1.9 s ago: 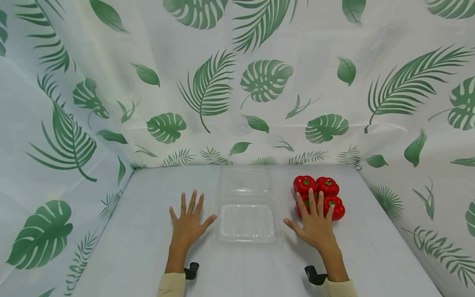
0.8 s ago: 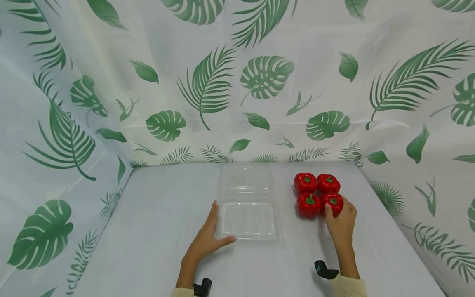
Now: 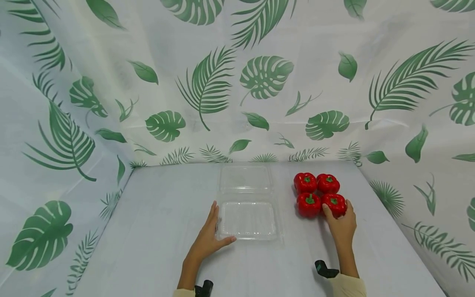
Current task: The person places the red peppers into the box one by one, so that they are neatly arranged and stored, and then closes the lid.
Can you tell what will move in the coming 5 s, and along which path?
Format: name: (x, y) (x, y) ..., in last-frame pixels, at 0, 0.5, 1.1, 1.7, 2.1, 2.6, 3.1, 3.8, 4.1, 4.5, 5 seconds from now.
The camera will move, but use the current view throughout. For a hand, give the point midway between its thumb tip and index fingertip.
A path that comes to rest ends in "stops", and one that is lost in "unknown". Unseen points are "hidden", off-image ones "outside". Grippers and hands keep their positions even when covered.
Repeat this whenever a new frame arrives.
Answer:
red bell pepper: (334, 205) (337, 206) (342, 207) (343, 203) (330, 198) (308, 191) (284, 186) (253, 197) (246, 202) (240, 204) (234, 204)
right hand: (344, 202) (347, 202) (354, 202) (353, 197) (340, 192) (317, 187) (293, 183) (261, 196) (253, 200) (247, 203) (241, 203)

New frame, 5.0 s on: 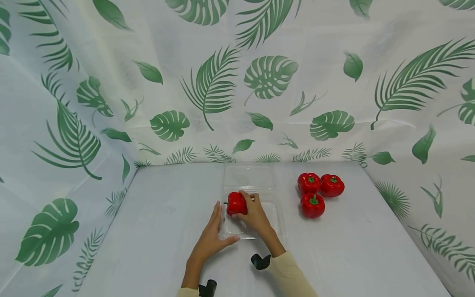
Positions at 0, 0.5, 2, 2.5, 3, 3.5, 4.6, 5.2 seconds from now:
right hand: (244, 203) (247, 202) (250, 204) (249, 204) (249, 204) (251, 203) (303, 189) (320, 203)

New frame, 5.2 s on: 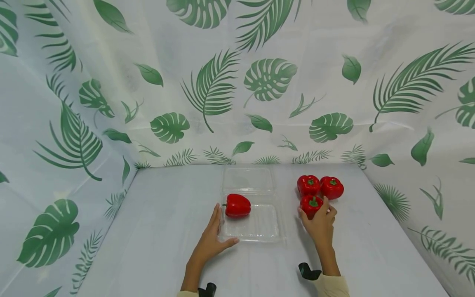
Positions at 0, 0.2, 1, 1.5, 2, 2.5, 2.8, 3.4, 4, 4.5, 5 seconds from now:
red bell pepper: (312, 206) (312, 207) (312, 208) (309, 206) (304, 203) (296, 200) (289, 198) (294, 194) (273, 198) (268, 203) (267, 204)
right hand: (320, 204) (319, 206) (318, 207) (316, 204) (311, 202) (303, 198) (298, 196) (303, 189) (278, 197) (275, 201) (273, 203)

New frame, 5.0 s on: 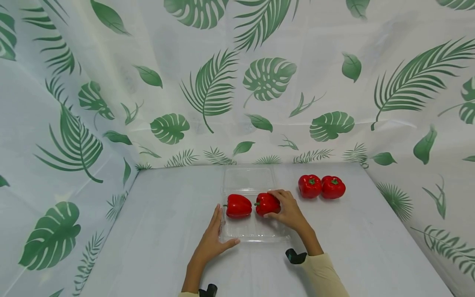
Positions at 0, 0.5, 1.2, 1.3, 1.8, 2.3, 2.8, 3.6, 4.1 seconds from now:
right hand: (274, 203) (273, 206) (272, 205) (272, 205) (272, 205) (273, 205) (272, 206) (273, 205) (301, 190)

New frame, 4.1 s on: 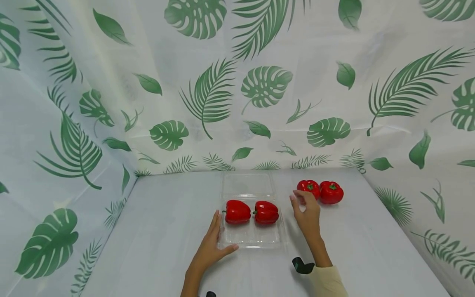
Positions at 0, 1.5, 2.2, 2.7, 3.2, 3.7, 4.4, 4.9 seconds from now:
red bell pepper: (331, 192) (335, 196) (337, 195) (317, 197) (289, 202) (270, 208) (250, 223) (244, 227)
right hand: (299, 194) (343, 197) (348, 193) (323, 192) (299, 196) (279, 203) (256, 219) (248, 225)

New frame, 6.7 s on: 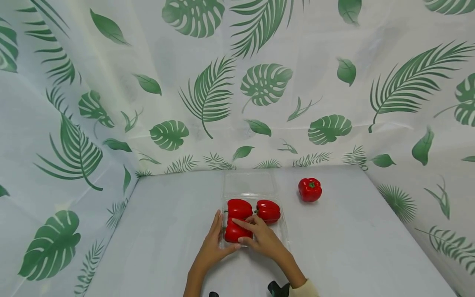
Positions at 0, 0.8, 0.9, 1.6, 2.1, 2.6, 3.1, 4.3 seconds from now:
right hand: (244, 229) (247, 226) (247, 227) (248, 227) (248, 227) (248, 227) (248, 227) (305, 203)

